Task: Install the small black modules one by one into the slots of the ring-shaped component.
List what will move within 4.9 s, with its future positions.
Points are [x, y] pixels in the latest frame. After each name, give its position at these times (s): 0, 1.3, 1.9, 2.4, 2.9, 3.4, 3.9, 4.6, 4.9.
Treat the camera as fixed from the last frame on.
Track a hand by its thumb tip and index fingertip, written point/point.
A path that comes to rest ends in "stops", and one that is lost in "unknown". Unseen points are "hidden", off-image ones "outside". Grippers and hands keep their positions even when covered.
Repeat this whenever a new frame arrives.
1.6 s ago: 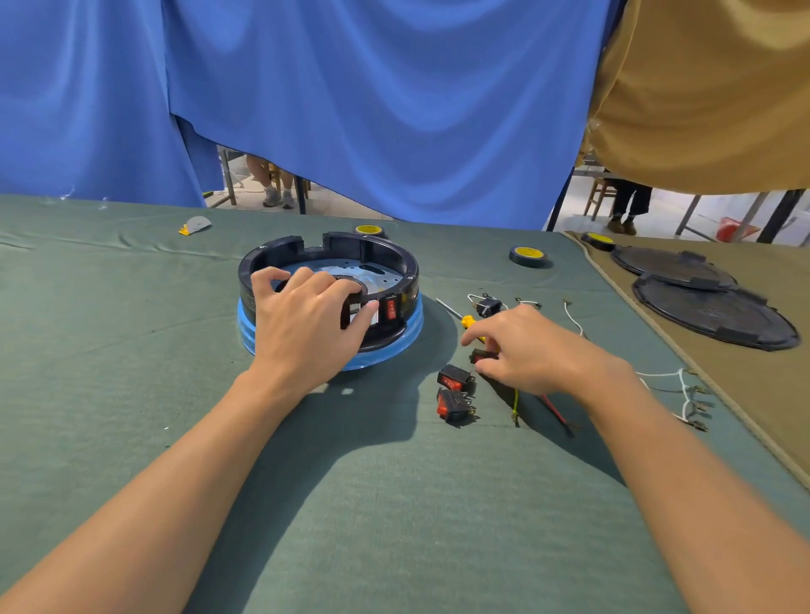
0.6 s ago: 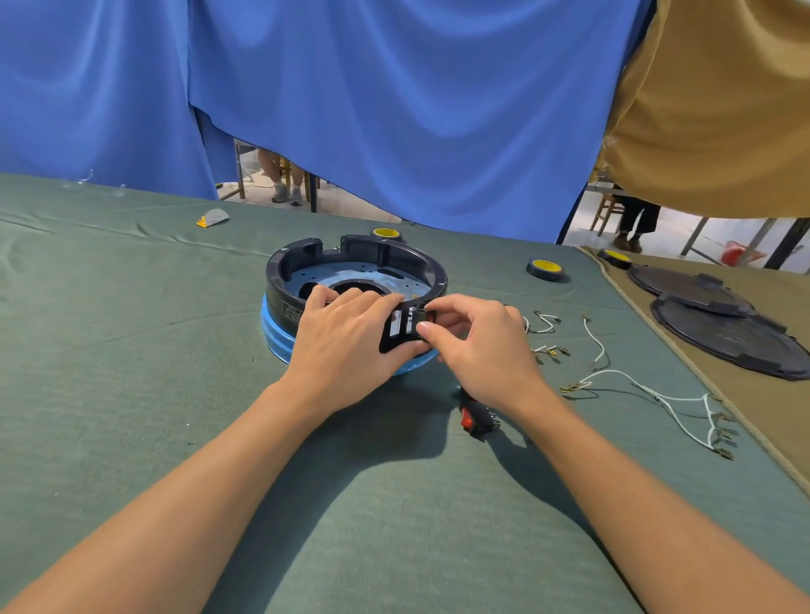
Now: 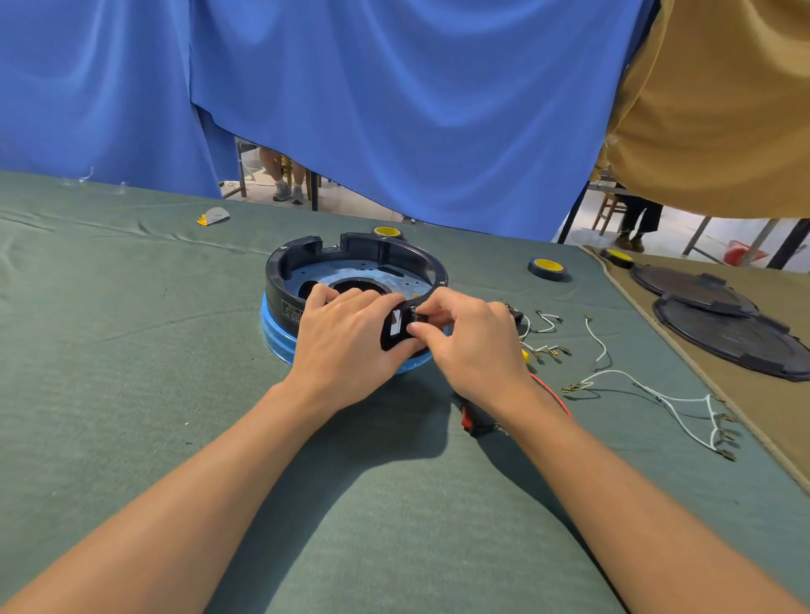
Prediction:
left hand: [424, 331]/[400, 299] [421, 323]/[400, 298] [407, 324]/[397, 294] [413, 292]/[401, 287] [414, 291]/[412, 294] [413, 296]/[405, 289] [411, 290]/[412, 291] [387, 289]/[382, 322] [397, 300]/[396, 301]
right hand: [411, 319]/[414, 313] [416, 300]/[408, 299] [412, 305]/[407, 296] [435, 291]/[423, 282] [424, 300]/[418, 289] [430, 293]/[418, 287] [429, 299]/[420, 289] [431, 288]/[420, 293] [442, 288]/[431, 289]

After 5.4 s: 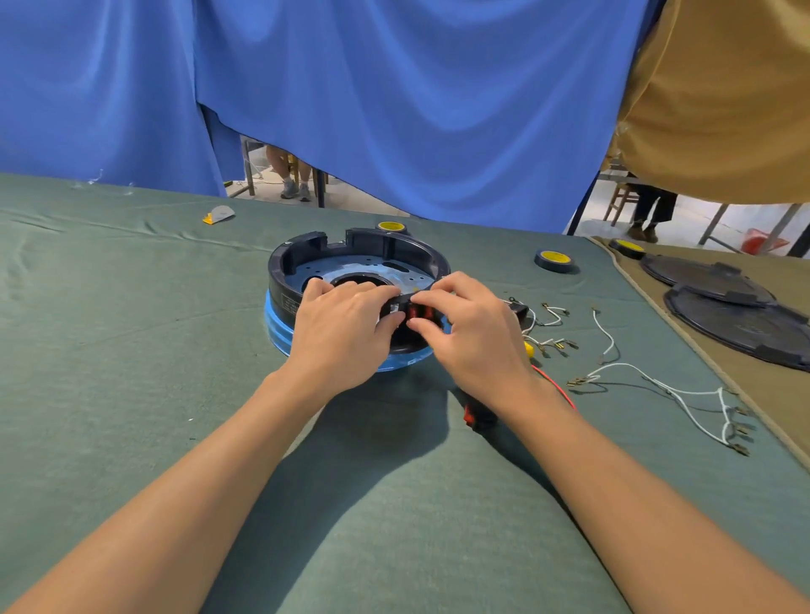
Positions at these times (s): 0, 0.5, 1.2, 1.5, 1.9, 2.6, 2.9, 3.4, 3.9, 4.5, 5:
black ring-shaped housing with blue base: [358, 296] [358, 296] [366, 299] [368, 298] [368, 298] [374, 300] stops
small black module with red switch: [414, 313] [414, 313] [421, 313] [420, 312] [423, 314] stops
left hand: [399, 300]/[401, 280] [398, 301]/[402, 281] [409, 304]/[408, 289] [407, 305]/[406, 297] [406, 302]/[409, 297] [414, 306]/[413, 295] [414, 304]/[417, 296] [416, 321]/[405, 299] [412, 326]/[405, 309] [402, 316]/[409, 305] [410, 319]/[420, 294]
right hand: [413, 317]/[414, 298] [406, 315]/[411, 301] [419, 320]/[422, 308] [417, 317]/[421, 311] [417, 321]/[425, 304] [437, 327]/[432, 316] [431, 325]/[434, 310] [458, 300]/[453, 286] [465, 296]/[462, 294] [409, 322]/[433, 338] [416, 325]/[430, 344]

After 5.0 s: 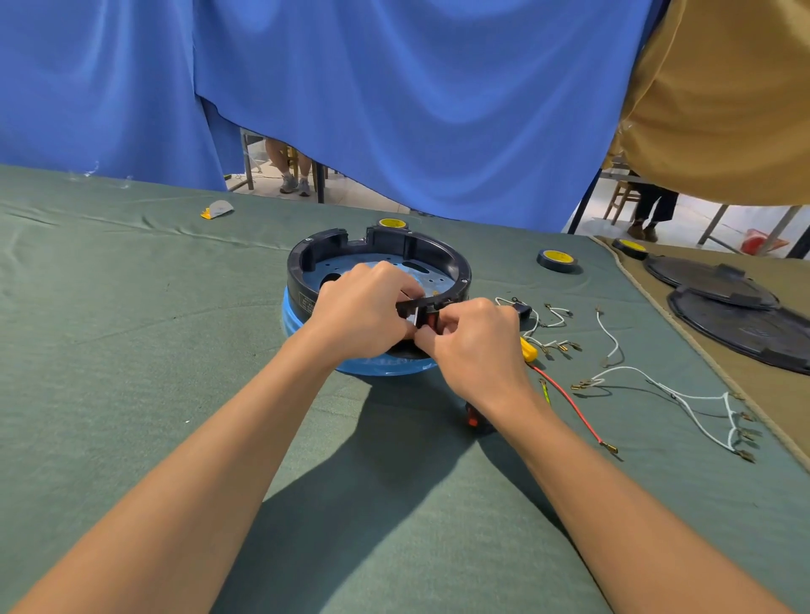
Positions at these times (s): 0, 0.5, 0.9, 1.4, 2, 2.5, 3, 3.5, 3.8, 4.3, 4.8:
black ring-shaped housing with blue base: [378, 297] [377, 298] [380, 299] [382, 297] [380, 297] [342, 303] [338, 312] [333, 322] [330, 325] stops
yellow-handled screwdriver: [526, 349] [526, 349] [518, 336] [511, 324] [522, 298] [460, 342] [465, 351] [435, 349] [422, 344] [434, 361] [424, 346]
left hand: [412, 319]/[423, 294] [418, 314]/[425, 301] [422, 318]/[429, 295] [421, 312]/[426, 272] [422, 311]/[422, 292] [412, 331]/[405, 309] [415, 329]/[415, 319] [415, 342]/[417, 317] [415, 335]/[435, 320] [420, 332]/[414, 290] [415, 334]/[424, 322]
right hand: [419, 326]/[434, 346] [428, 313]/[428, 312] [452, 305]/[446, 311] [518, 331]/[534, 326] [541, 280]/[544, 298] [457, 348]/[455, 365] [458, 357]/[456, 376] [428, 358]/[424, 365] [407, 351]/[400, 358] [434, 347]/[427, 360] [413, 347]/[395, 364]

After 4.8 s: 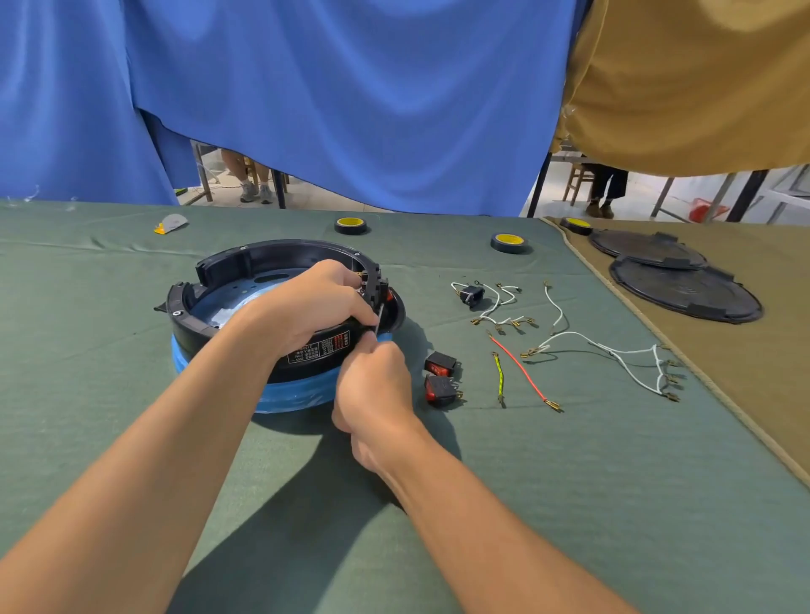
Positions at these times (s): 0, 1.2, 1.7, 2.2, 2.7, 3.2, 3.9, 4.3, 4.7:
black ring-shaped housing with blue base: [281, 324] [282, 321] [283, 320] [283, 320] [283, 320] [283, 320] [278, 310] [283, 311] [302, 306]
small black module with red switch: [385, 299] [389, 292] [415, 285] [416, 282] [404, 270] [399, 273] [391, 298] [371, 308] [369, 311]
yellow-handled screwdriver: [376, 332] [407, 287] [456, 304] [449, 304] [456, 326] [473, 333] [497, 342] stops
left hand: [371, 323]/[380, 311] [373, 324]/[384, 311] [433, 299]/[397, 265] [418, 305]/[421, 269] [403, 281]/[409, 252] [397, 280]/[403, 255] [320, 338]/[352, 314] [348, 320]/[344, 323] [362, 325]/[372, 318]
right hand: [369, 335]/[354, 353] [383, 291]/[392, 281] [417, 286]/[424, 289] [420, 290]/[405, 298] [462, 323]/[455, 312] [409, 286]/[399, 263] [403, 306]/[392, 286] [378, 321]/[380, 305] [377, 322]/[377, 307]

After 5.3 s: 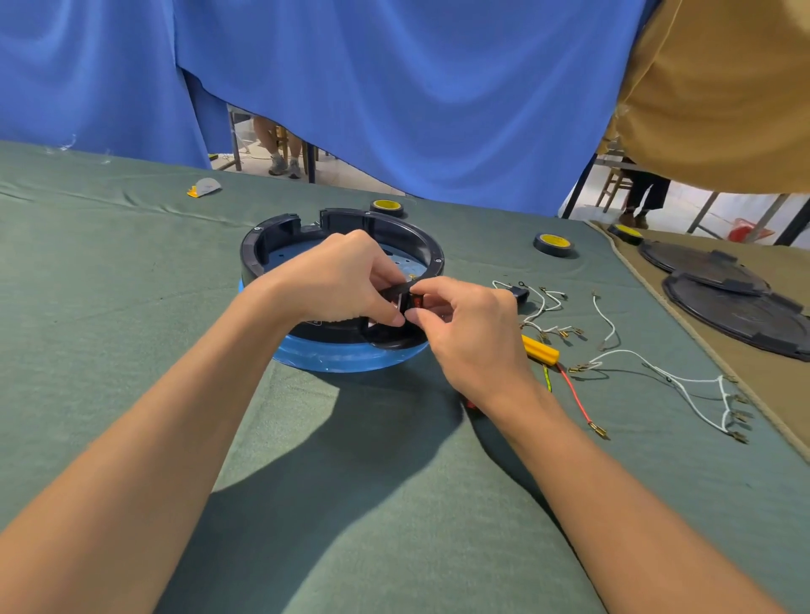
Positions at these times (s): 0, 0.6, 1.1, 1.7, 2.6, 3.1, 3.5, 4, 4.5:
left hand: [405, 315]/[410, 308] [428, 293]/[399, 307] [418, 290]/[416, 292] [428, 301]/[401, 269] [410, 286]/[391, 292] [409, 285]/[396, 279] [402, 290]/[385, 300] [418, 308]/[370, 298] [420, 295]/[370, 303]
right hand: [411, 306]/[408, 288] [413, 287]/[405, 277] [409, 285]/[402, 282] [409, 289]/[401, 280] [406, 286]/[401, 281] [412, 287]/[405, 276] [404, 281]/[401, 278] [422, 292]/[411, 273] [408, 276]/[404, 278]

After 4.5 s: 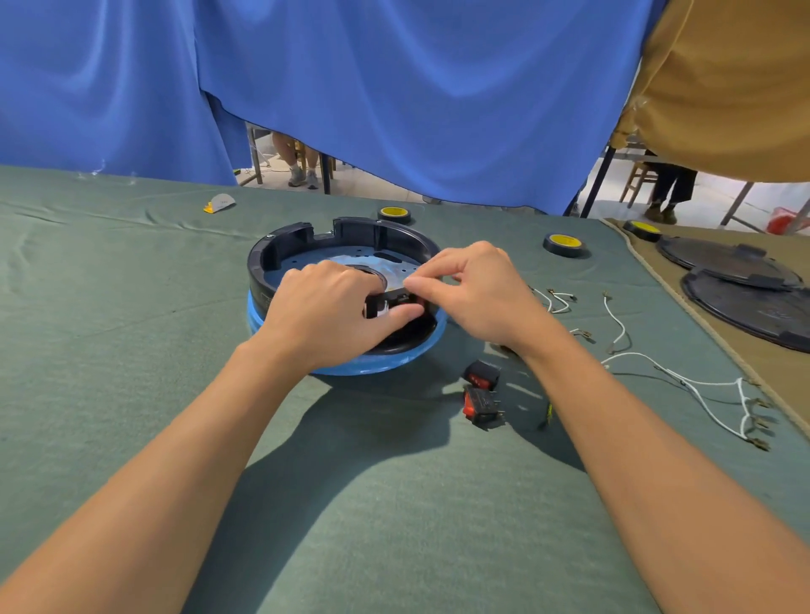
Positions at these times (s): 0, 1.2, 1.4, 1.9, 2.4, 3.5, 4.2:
small black module with red switch: [481, 376] [481, 376] [477, 369] [455, 308] [446, 309] [446, 315] [444, 306]
left hand: [417, 301]/[369, 311] [407, 282]/[398, 284] [403, 291]/[387, 299] [403, 297]/[394, 288] [397, 296]/[390, 289] [388, 306]/[373, 298] [394, 303]/[382, 294]
right hand: [404, 283]/[401, 285] [456, 360]/[468, 357] [460, 372]/[460, 357] [450, 339]/[441, 290] [438, 339]/[434, 284] [444, 327]/[460, 323] [440, 315]/[447, 306]

